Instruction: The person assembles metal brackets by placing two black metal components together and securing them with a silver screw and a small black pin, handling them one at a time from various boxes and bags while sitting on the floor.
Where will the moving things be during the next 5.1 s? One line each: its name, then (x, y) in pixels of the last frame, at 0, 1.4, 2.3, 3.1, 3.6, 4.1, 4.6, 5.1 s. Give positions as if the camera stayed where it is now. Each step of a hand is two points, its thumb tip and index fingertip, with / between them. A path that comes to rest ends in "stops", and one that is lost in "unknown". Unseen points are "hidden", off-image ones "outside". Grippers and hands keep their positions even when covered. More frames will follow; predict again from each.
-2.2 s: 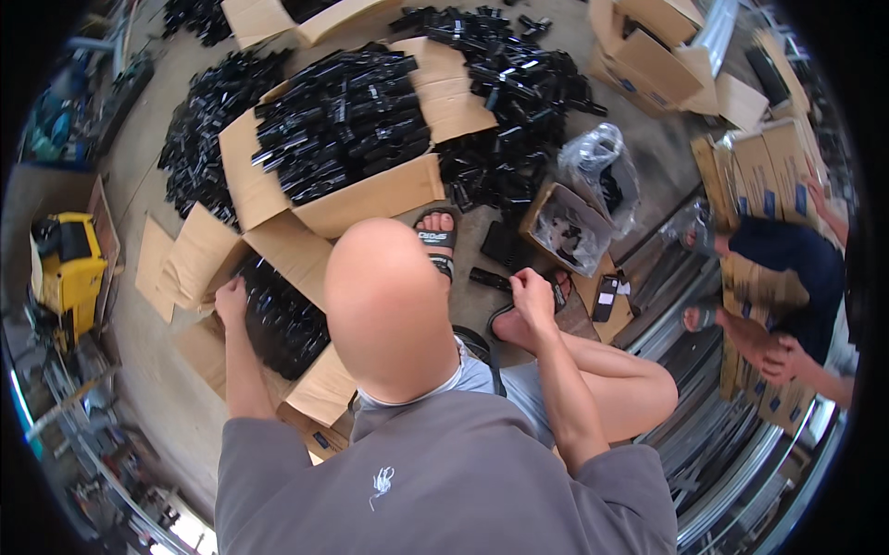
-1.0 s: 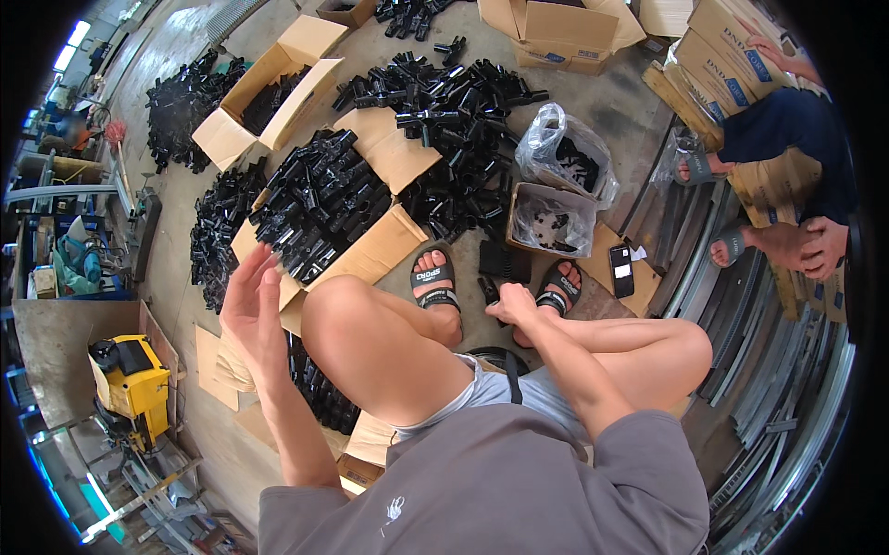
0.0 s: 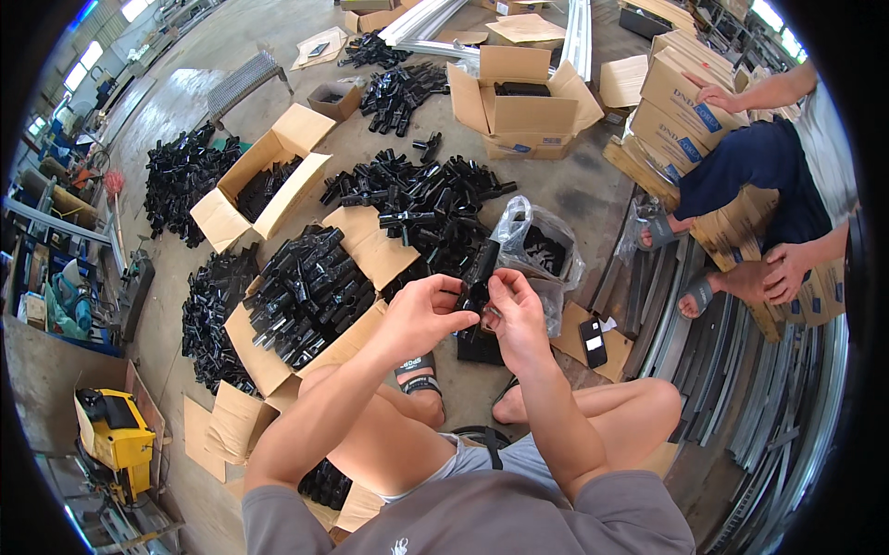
black metal bracket: (476, 282) (486, 277) (483, 287) (448, 267) (460, 265) (446, 279) stops
left hand: (472, 317)/(464, 293) (480, 322)/(472, 295) (483, 324)/(476, 310) (442, 298)/(435, 289) (446, 289)/(430, 276) (425, 300)/(421, 290) (419, 304)/(419, 298) (421, 306)/(419, 298)
right hand: (495, 278)/(489, 274) (496, 275)/(490, 264) (492, 277)/(488, 268) (530, 239)/(534, 238) (536, 227)/(542, 223) (466, 277)/(461, 270) (455, 277)/(454, 272) (460, 281)/(457, 276)

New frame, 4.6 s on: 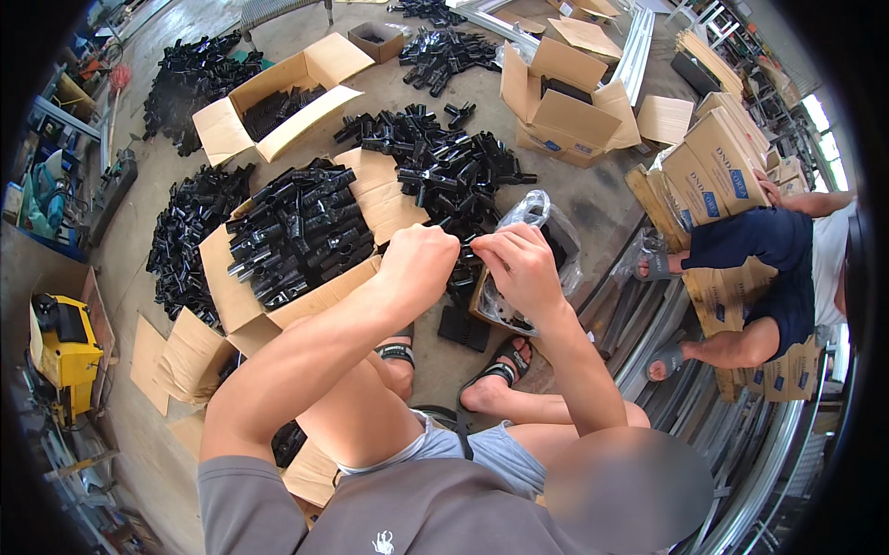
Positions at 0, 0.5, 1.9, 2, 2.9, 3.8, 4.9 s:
black metal bracket: (463, 250) (464, 250) (486, 205) (491, 203) (505, 205) (511, 218) (505, 224)
left hand: (430, 269)/(431, 262) (431, 271)/(431, 262) (487, 234)/(469, 183) (492, 234)/(475, 183) (500, 259)/(488, 197) (506, 258)/(495, 199) (498, 274)/(497, 209)
right hand: (481, 251)/(482, 245) (483, 257)/(483, 250) (514, 270)/(514, 263) (524, 246)/(523, 236) (527, 214)/(534, 204) (538, 212)/(545, 208) (530, 214)/(528, 229)

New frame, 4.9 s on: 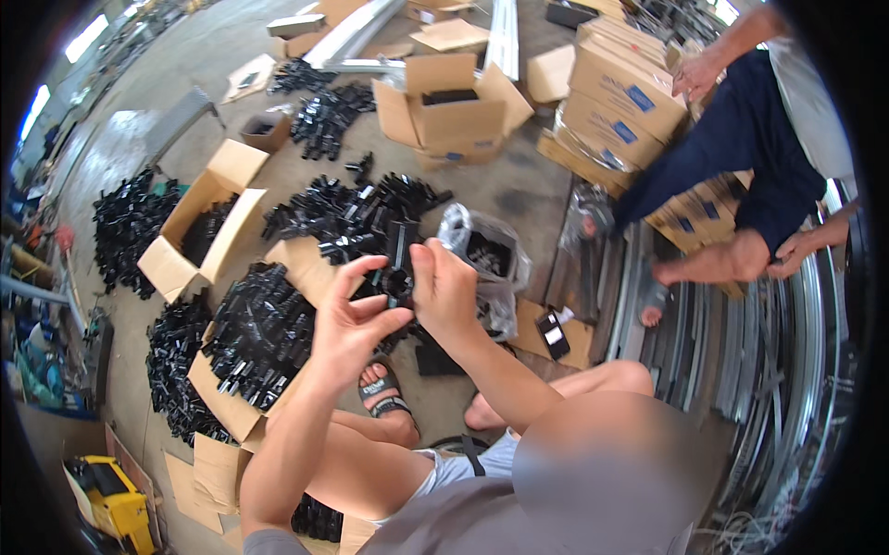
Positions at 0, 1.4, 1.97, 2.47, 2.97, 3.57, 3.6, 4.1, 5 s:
black metal bracket: (400, 269) (370, 288) (399, 291) (407, 292) (385, 286) (386, 290) (389, 288) (394, 283) (393, 304)
left hand: (409, 316)/(387, 259) (379, 285)/(382, 277) (404, 326)/(392, 294) (392, 337)/(385, 310) (365, 310)/(360, 284) (368, 309)/(365, 285) (367, 308)/(365, 284) (367, 308)/(366, 286) (371, 326)/(370, 308)
right hand: (418, 250)/(427, 262) (404, 317)/(399, 294) (409, 283)/(404, 258) (430, 276)/(422, 252) (504, 256)/(505, 256) (482, 263)/(482, 264) (482, 264)/(481, 264) (482, 246)/(482, 239) (409, 308)/(410, 300)

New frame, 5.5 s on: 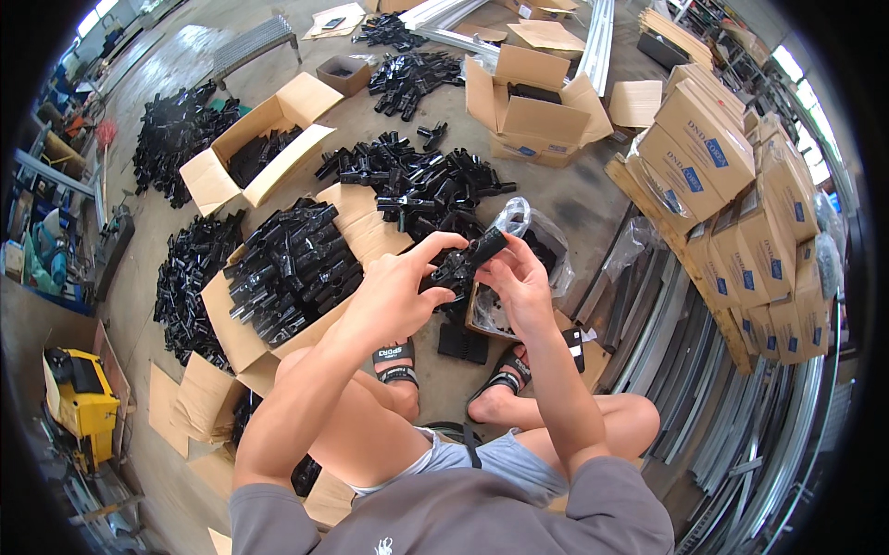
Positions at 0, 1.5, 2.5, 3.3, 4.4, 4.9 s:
black metal bracket: (465, 261) (478, 262) (486, 267) (463, 227) (445, 205) (463, 225)
left hand: (447, 298)/(456, 249) (453, 294)/(472, 243) (464, 307)/(478, 244) (457, 256)/(446, 204) (449, 248)/(430, 191) (461, 274)/(453, 202)
right hand: (493, 261)/(494, 232) (501, 256)/(501, 230) (499, 259)/(500, 232) (531, 311)/(528, 316) (499, 257)/(504, 248) (487, 230)/(495, 215)

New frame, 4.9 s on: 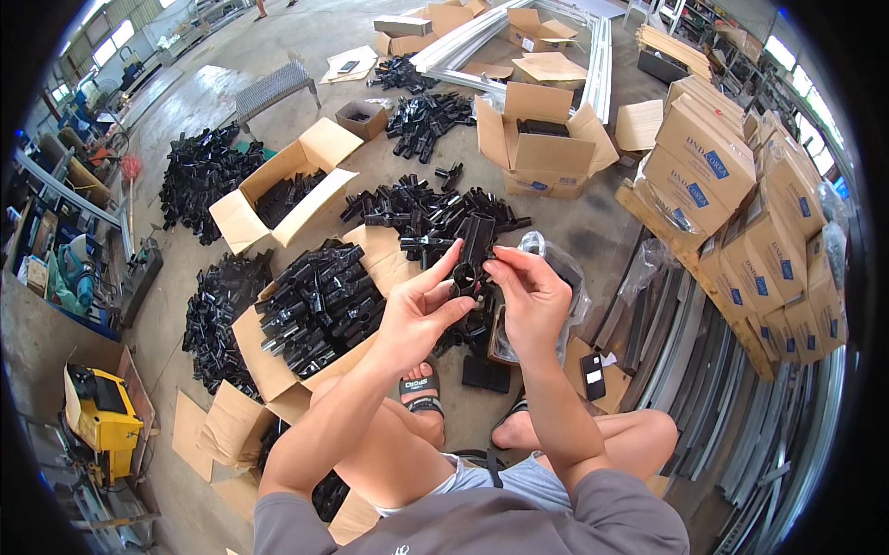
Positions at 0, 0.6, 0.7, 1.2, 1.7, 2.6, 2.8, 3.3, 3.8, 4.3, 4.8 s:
black metal bracket: (471, 261) (474, 262) (474, 262) (478, 261) (493, 265) (288, 472) (286, 446) hidden hidden hidden hidden
left hand: (471, 304)/(461, 240) (472, 306)/(463, 242) (470, 306)/(462, 242) (474, 305)/(468, 243) (485, 303)/(480, 242) (298, 493)/(284, 483) (285, 467)/(275, 452) (262, 433)/(270, 438) (269, 435)/(282, 437) (274, 404)/(271, 397) (584, 343)/(587, 307)
right hand: (492, 263)/(498, 250) (499, 258)/(499, 253) (496, 260)/(499, 252) (497, 259)/(499, 259) (514, 254)/(506, 254) (550, 278)/(539, 298) (545, 273)/(533, 291) (555, 304)/(539, 313) (546, 319)/(531, 327) (498, 359)/(502, 364) (480, 374)/(482, 365)

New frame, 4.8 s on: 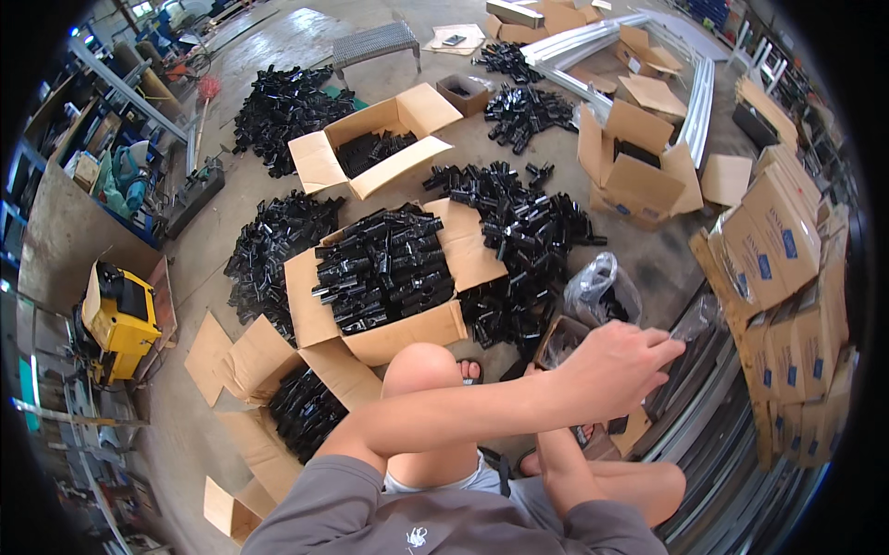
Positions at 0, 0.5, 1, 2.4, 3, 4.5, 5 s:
black metal bracket: hidden hidden hidden (616, 298) (625, 322) (629, 326) (632, 325)
left hand: (654, 381)/(667, 348) (629, 364)/(638, 332) (584, 309)/(586, 287) (604, 324)/(595, 301) (620, 332)/(613, 319) (609, 358)/(607, 343) (614, 360)/(613, 333)
right hand: (522, 377)/(527, 368) (525, 370)/(531, 362) (555, 326)/(560, 322) (626, 307)/(619, 302) (646, 304)/(632, 303) (651, 304)/(632, 300) (648, 313)/(644, 294)

